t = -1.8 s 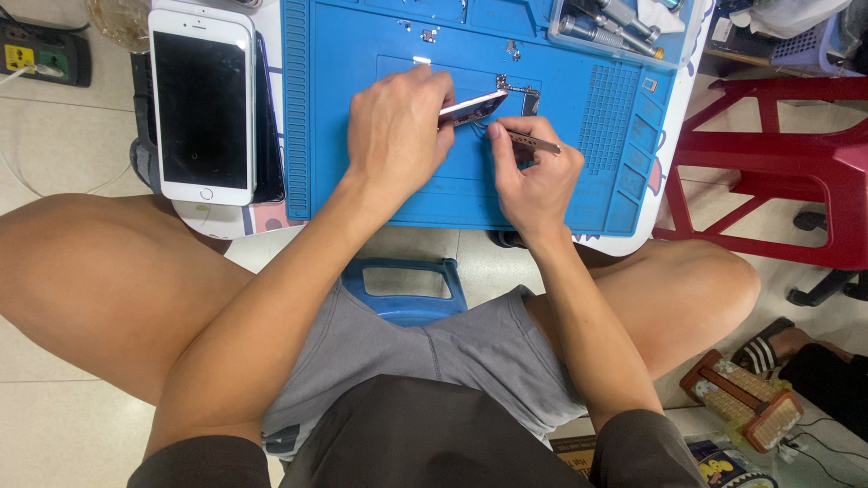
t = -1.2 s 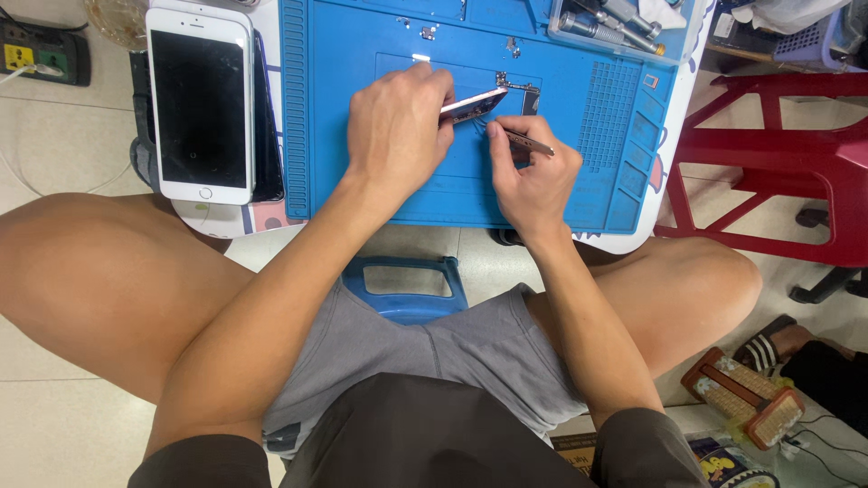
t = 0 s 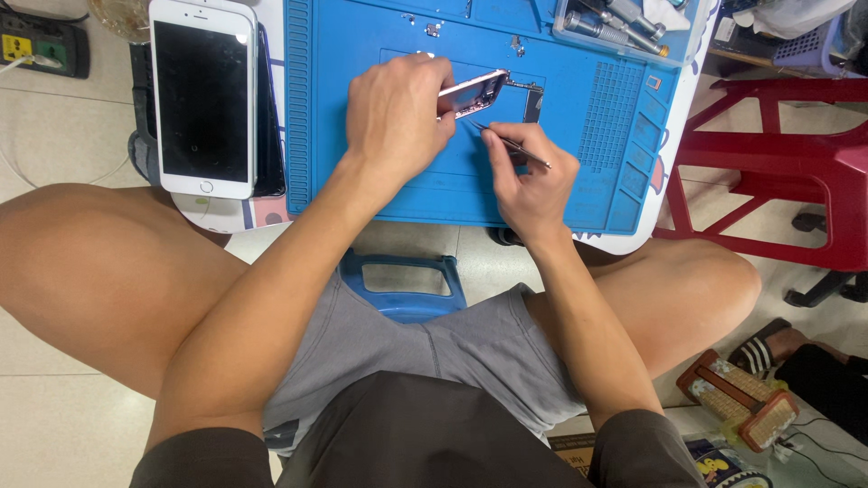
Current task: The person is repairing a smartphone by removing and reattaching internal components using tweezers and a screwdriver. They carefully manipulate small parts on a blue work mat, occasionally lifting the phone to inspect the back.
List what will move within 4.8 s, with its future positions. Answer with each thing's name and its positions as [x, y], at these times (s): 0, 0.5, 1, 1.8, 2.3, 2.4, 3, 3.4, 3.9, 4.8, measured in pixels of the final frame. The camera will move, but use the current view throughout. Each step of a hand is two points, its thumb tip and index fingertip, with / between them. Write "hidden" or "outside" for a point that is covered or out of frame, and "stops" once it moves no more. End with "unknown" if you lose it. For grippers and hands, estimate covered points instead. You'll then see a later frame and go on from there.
curved metal tweezers: [514, 146] [495, 146] [491, 148] [485, 148] [485, 146] [486, 146] [485, 144] [486, 146] [615, 123] [644, 100]
silver precision screwdriver: [627, 11] [627, 11] [627, 11] [627, 11] [627, 11] [627, 11] [627, 11] [627, 11] [627, 11] outside
right hand: [489, 134]/[491, 133] [478, 136]/[479, 133] [478, 137]/[478, 135] [477, 136]/[475, 135] [478, 136]/[477, 136] [478, 136]/[477, 136] [476, 133]/[476, 133] [477, 134]/[477, 134] [604, 105]/[602, 94] [660, 6]/outside

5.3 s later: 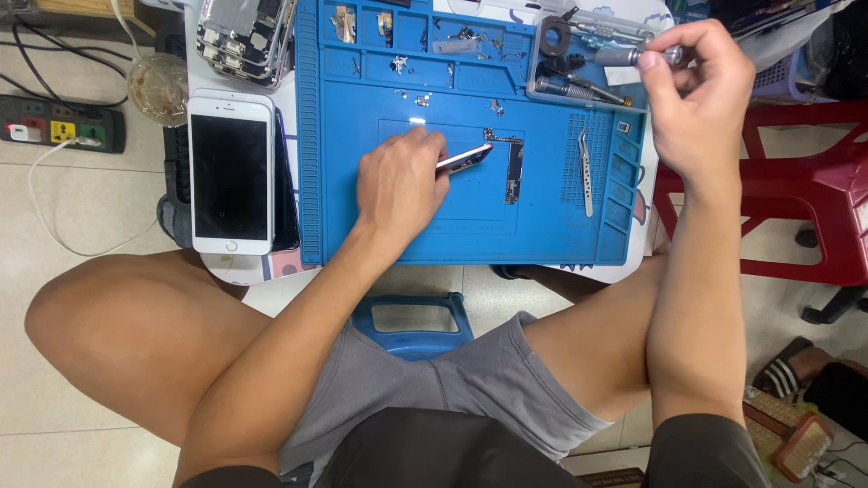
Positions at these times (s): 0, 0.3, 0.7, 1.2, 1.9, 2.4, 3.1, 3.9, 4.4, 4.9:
silver precision screwdriver: [637, 57] [535, 153] [477, 179] [480, 161] [480, 161] [478, 162] hidden hidden hidden hidden
right hand: [650, 54]/[652, 50] [546, 138]/[545, 138] [464, 176]/[473, 175] [463, 159]/[475, 156] [463, 153]/[479, 156] [461, 156]/[477, 156] [456, 156]/[450, 149] [447, 144]/[448, 140] [462, 143]/[452, 142] [457, 141]/[456, 137]

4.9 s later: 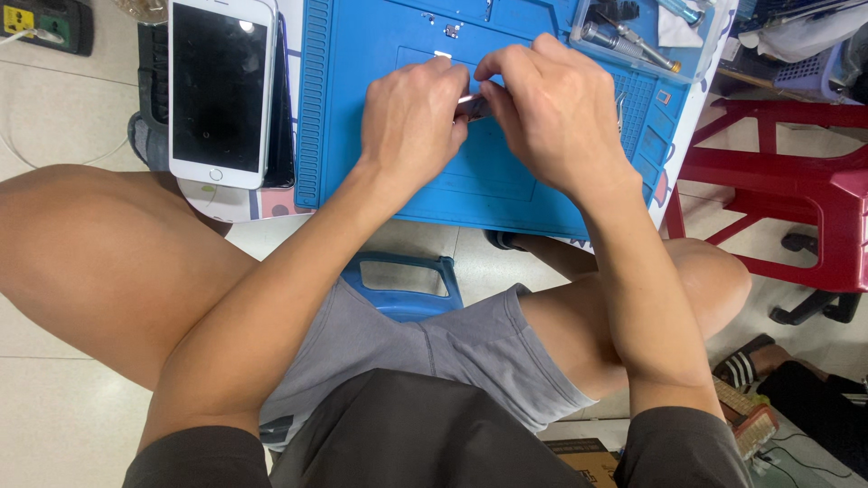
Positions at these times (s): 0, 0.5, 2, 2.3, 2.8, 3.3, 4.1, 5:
rose gold phone housing: [467, 106] [464, 106] [463, 99] [456, 99] [498, 146] [516, 193] [519, 205] [486, 215]
left hand: [460, 103]/[450, 104] [457, 106]/[448, 101] [463, 110]/[455, 111] [468, 113]/[461, 110] [513, 169]/[485, 180] [534, 216]/[534, 218] [535, 230]/[514, 239] [522, 216]/[472, 217]
right hand: [495, 81]/[496, 74] [489, 84]/[487, 81] [672, 42]/[672, 20] [674, 41]/[672, 19] [511, 187]/[505, 194] [540, 230]/[540, 238] [540, 244]/[533, 243] [511, 242]/[514, 252]

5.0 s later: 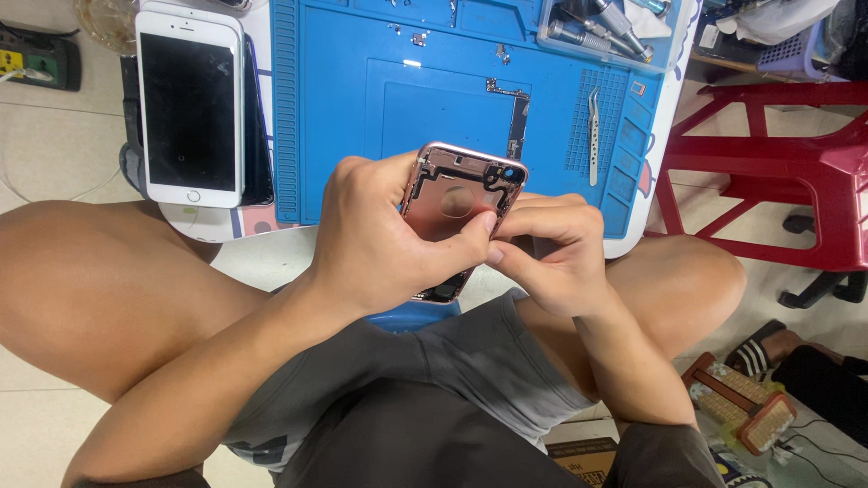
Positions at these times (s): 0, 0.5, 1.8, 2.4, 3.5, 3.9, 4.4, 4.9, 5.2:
rose gold phone housing: [453, 217] [452, 219] [451, 213] [455, 197] [427, 129] [429, 133] [428, 135] [430, 141] [429, 142]
curved metal tweezers: [594, 137] [594, 137] [594, 137] [594, 137] [614, 132] [576, 216] [520, 169] [521, 150] [512, 158]
left hand: [486, 215]/[436, 220] [488, 213]/[463, 203] [473, 212]/[411, 210] [477, 206]/[430, 202] [417, 135]/[413, 140] [419, 140]/[412, 144] [415, 141]/[412, 140] [412, 142]/[419, 140] [414, 137]/[424, 137]
right hand: [481, 242]/[487, 252] [481, 244]/[487, 254] [473, 233]/[482, 245] [472, 225]/[469, 228] [608, 130]/[625, 102] [545, 199]/[568, 195] [510, 163]/[501, 151] [509, 150]/[506, 133] [505, 157]/[494, 150]

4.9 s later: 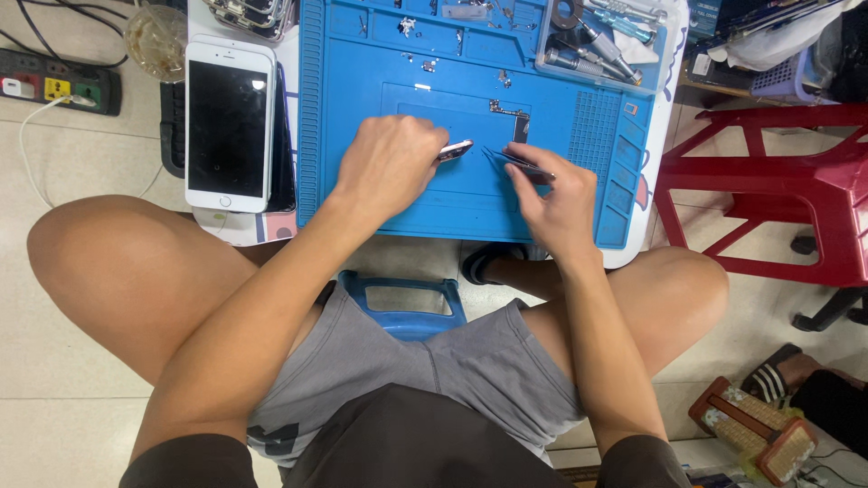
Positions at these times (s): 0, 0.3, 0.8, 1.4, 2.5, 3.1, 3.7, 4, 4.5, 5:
curved metal tweezers: [521, 163] [512, 170] [505, 167] [504, 161] [505, 156] [483, 157] stops
left hand: [422, 157]/[428, 155] [423, 153]/[433, 152] [425, 146]/[436, 151] [426, 144]/[434, 152] [417, 149]/[423, 145] [414, 142]/[426, 148] stops
right hand: [510, 163]/[507, 148] [506, 170]/[496, 163] [500, 165]/[488, 162] [501, 162]/[491, 157] [491, 156]/[488, 151] [470, 155]/[468, 152] stops

